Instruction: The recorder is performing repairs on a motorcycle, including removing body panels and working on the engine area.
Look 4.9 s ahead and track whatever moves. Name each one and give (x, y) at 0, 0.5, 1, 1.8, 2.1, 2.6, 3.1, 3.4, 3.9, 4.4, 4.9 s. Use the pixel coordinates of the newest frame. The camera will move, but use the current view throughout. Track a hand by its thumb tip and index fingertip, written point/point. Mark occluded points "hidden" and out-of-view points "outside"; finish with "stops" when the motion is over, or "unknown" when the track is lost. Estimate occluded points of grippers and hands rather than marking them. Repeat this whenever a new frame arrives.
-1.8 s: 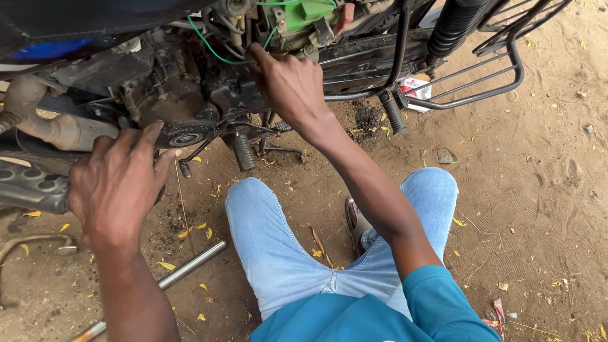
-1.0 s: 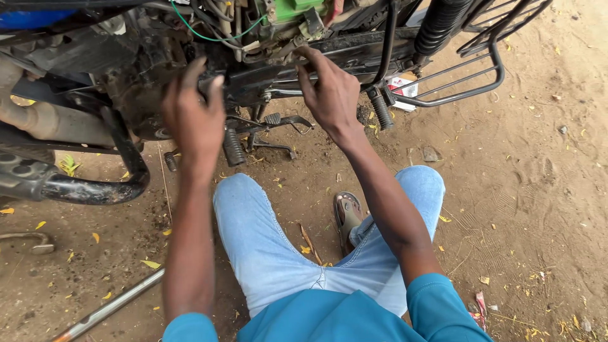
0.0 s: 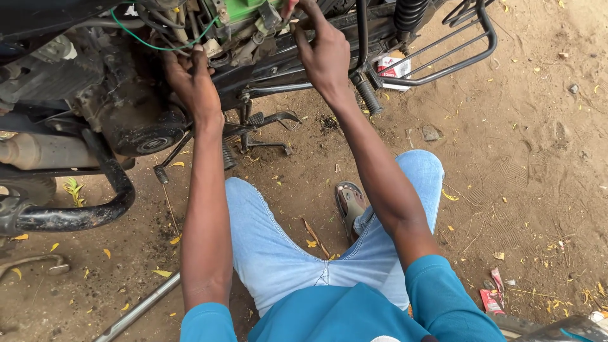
dirty grey rag: (265, 49) (265, 49) (265, 49) (265, 49) (265, 49) (255, 50) (247, 52) (247, 51) (250, 47) (249, 43) (250, 54)
left hand: (199, 48)/(180, 34) (246, 59)/(225, 49) (243, 56)/(234, 56) (236, 48)/(224, 43) (228, 41)/(218, 34) (222, 37)/(214, 30) (236, 78)/(219, 69) (233, 59)/(230, 63) (233, 58)/(232, 65) (232, 55)/(230, 61) (237, 67)/(231, 75)
right hand: (298, 24)/outside (289, 19)/outside (289, 18)/(299, 1) (293, 24)/(299, 6) (261, 59)/(275, 46) (257, 47)/(265, 51) (254, 45)/(262, 49) (258, 50)/(268, 55) (258, 49)/(269, 56) (243, 44)/(256, 44) (245, 57)/(258, 45)

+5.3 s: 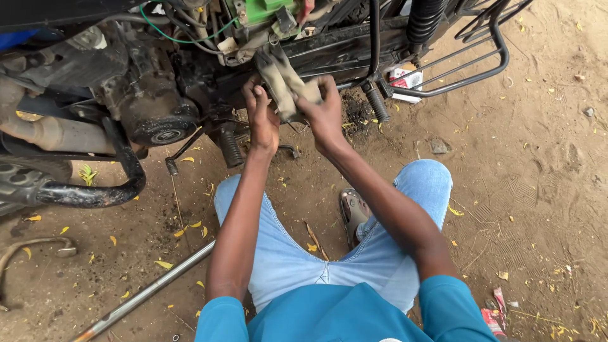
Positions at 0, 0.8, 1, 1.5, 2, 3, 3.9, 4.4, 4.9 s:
dirty grey rag: (285, 85) (314, 129) (313, 131) (317, 126) (338, 110) (335, 119) (336, 130) (326, 152) (319, 167)
left hand: (260, 89)/(260, 76) (309, 126)/(280, 116) (306, 126)/(281, 112) (309, 116)/(293, 105) (335, 114)/(331, 100) (332, 110)/(328, 108) (329, 122)/(312, 113) (322, 140)/(315, 137) (315, 161)/(316, 170)
right hand: (297, 97)/(309, 85) (315, 140)/(322, 102) (313, 133)/(319, 103) (317, 123)/(323, 103) (340, 102)/(346, 86) (342, 113)/(346, 101) (347, 105)/(358, 104) (339, 128)/(344, 126) (328, 182)/(335, 177)

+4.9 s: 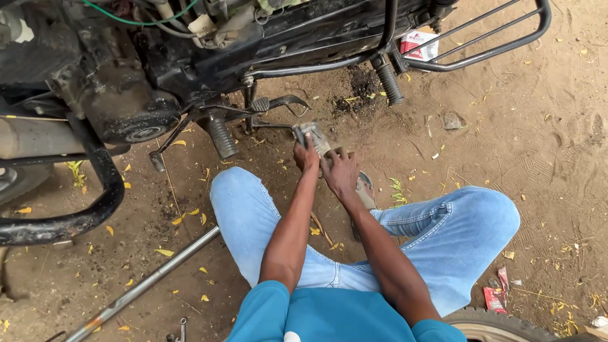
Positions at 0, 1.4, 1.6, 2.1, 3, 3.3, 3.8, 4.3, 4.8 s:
dirty grey rag: (313, 141) (299, 147) (295, 144) (298, 140) (294, 136) (298, 133) (301, 130) (303, 132) (315, 119)
left hand: (309, 134)/(311, 143) (284, 148)/(283, 145) (282, 146)/(277, 147) (280, 144)/(279, 141) (278, 142)/(278, 139) (283, 138)/(282, 132) (278, 134)/(279, 131) (275, 147)/(283, 143) (290, 140)/(290, 140)
right hand: (323, 158)/(330, 151) (322, 145)/(327, 143) (318, 145)/(322, 141) (321, 134)/(331, 137) (319, 121)/(325, 127) (321, 118)/(329, 123) (333, 123)/(331, 121) (337, 118)/(333, 117) (327, 103)/(323, 108)

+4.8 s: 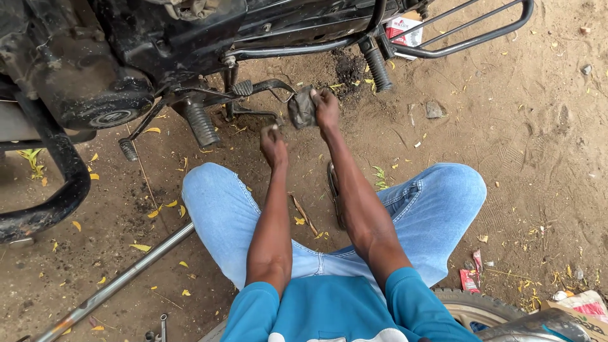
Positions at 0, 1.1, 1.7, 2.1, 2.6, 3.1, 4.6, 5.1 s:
dirty grey rag: (302, 107) (299, 116) (295, 121) (291, 122) (285, 116) (287, 125) (298, 144) (301, 149)
left hand: (276, 129)/(276, 129) (295, 123)/(289, 121) (287, 132)/(283, 130) (287, 134)/(284, 134) (284, 132)/(281, 132) (298, 145)/(269, 115) (289, 124)/(279, 117) (298, 131)/(294, 118)
right hand: (315, 92)/(310, 96) (306, 101)/(303, 105) (297, 112)/(300, 107) (298, 128)/(294, 124) (288, 124)/(288, 119) (291, 126)/(290, 124) (302, 123)/(303, 110) (305, 123)/(307, 117)

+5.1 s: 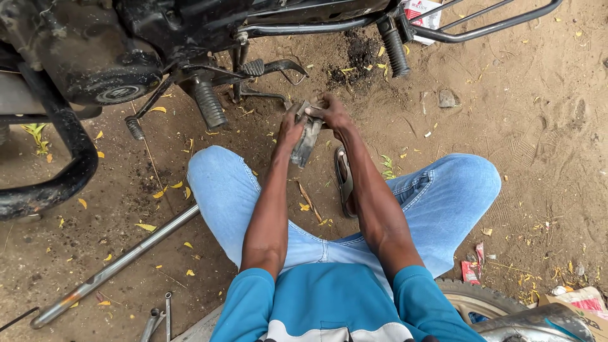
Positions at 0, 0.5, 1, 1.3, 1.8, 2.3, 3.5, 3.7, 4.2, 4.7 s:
dirty grey rag: (306, 134) (328, 117) (339, 101) (329, 64) (290, 17) outside (274, 10) (278, 13) (273, 5) (265, 4)
left hand: (303, 116)/(300, 102) (335, 134)/(317, 105) (335, 111)/(331, 90) (325, 78)/(317, 58) (273, 27)/(266, 6) (258, 10)/outside (250, 15)/(261, 14) (257, 15)/(255, 0) (264, 16)/outside (255, 14)/outside
right hand: (310, 108)/(313, 102) (330, 100)/(333, 94) (347, 119)/(344, 82) (336, 93)/(350, 60) (305, 61)/(321, 21) (288, 36)/outside (275, 44)/outside (278, 66)/(280, 2) (272, 48)/(272, 3) (269, 45)/(266, 8)

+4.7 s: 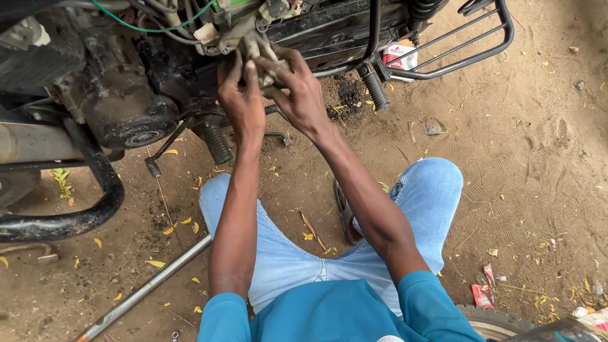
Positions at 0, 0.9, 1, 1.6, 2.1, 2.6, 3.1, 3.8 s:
dirty grey rag: (259, 57) (261, 51) (260, 52) (262, 54) (268, 55) (273, 49) (278, 46) (277, 41)
left hand: (252, 66)/(245, 50) (221, 115)/(212, 100) (175, 142)/(162, 131) (110, 196)/(89, 226) (87, 198)/(85, 223) (86, 194)/(90, 225) (94, 178)/(84, 211) (92, 185)/(97, 203)
right hand: (264, 89)/(260, 60) (261, 85)/(257, 57) (261, 86)/(257, 59) (258, 67)/(258, 47) (251, 75)/(282, 38) (255, 54)/(273, 34) (259, 48)/(281, 44) (259, 46)/(281, 31)

